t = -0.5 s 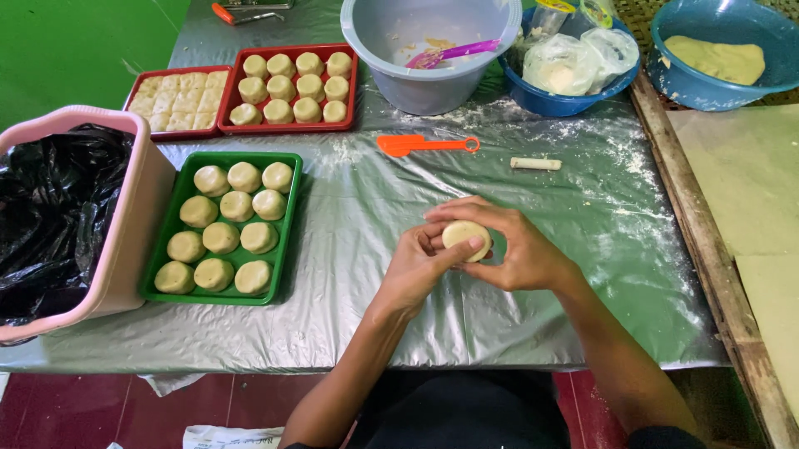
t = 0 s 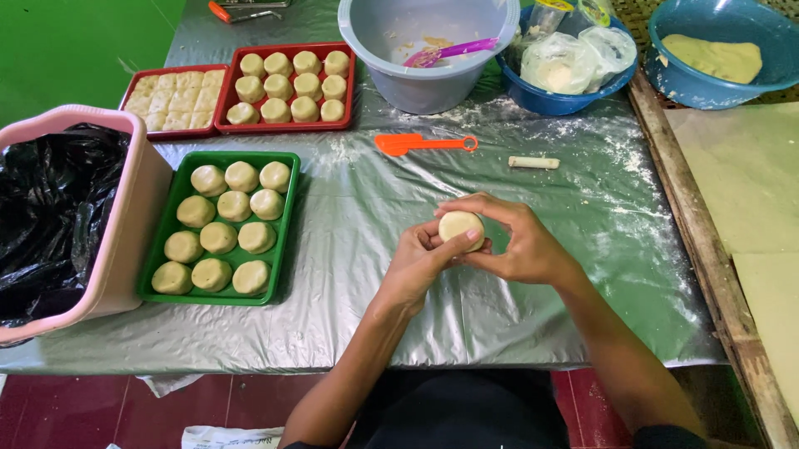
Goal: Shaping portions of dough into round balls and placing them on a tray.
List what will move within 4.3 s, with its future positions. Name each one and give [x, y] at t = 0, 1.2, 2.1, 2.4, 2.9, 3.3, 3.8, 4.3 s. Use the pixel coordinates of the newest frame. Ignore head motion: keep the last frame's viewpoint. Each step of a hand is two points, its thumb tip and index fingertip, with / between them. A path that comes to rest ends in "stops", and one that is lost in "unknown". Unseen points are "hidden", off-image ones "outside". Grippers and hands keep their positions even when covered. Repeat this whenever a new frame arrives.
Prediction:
round pale dough ball: [461, 231] [454, 231] [469, 223] [459, 221] [460, 211] [444, 216] [453, 227] [447, 223]
left hand: [480, 231]/[475, 227] [462, 223]/[460, 220] [434, 207]/[474, 210] [440, 216]/[462, 221] [456, 234]/[440, 196] [433, 217]/[443, 201] [458, 234]/[461, 214] [437, 212]/[465, 219]
right hand: [453, 259]/[443, 209] [443, 259]/[434, 211] [451, 252]/[450, 201] [450, 264]/[447, 198] [452, 238]/[456, 192] [442, 260]/[446, 182] [441, 256]/[438, 198] [437, 250]/[441, 195]

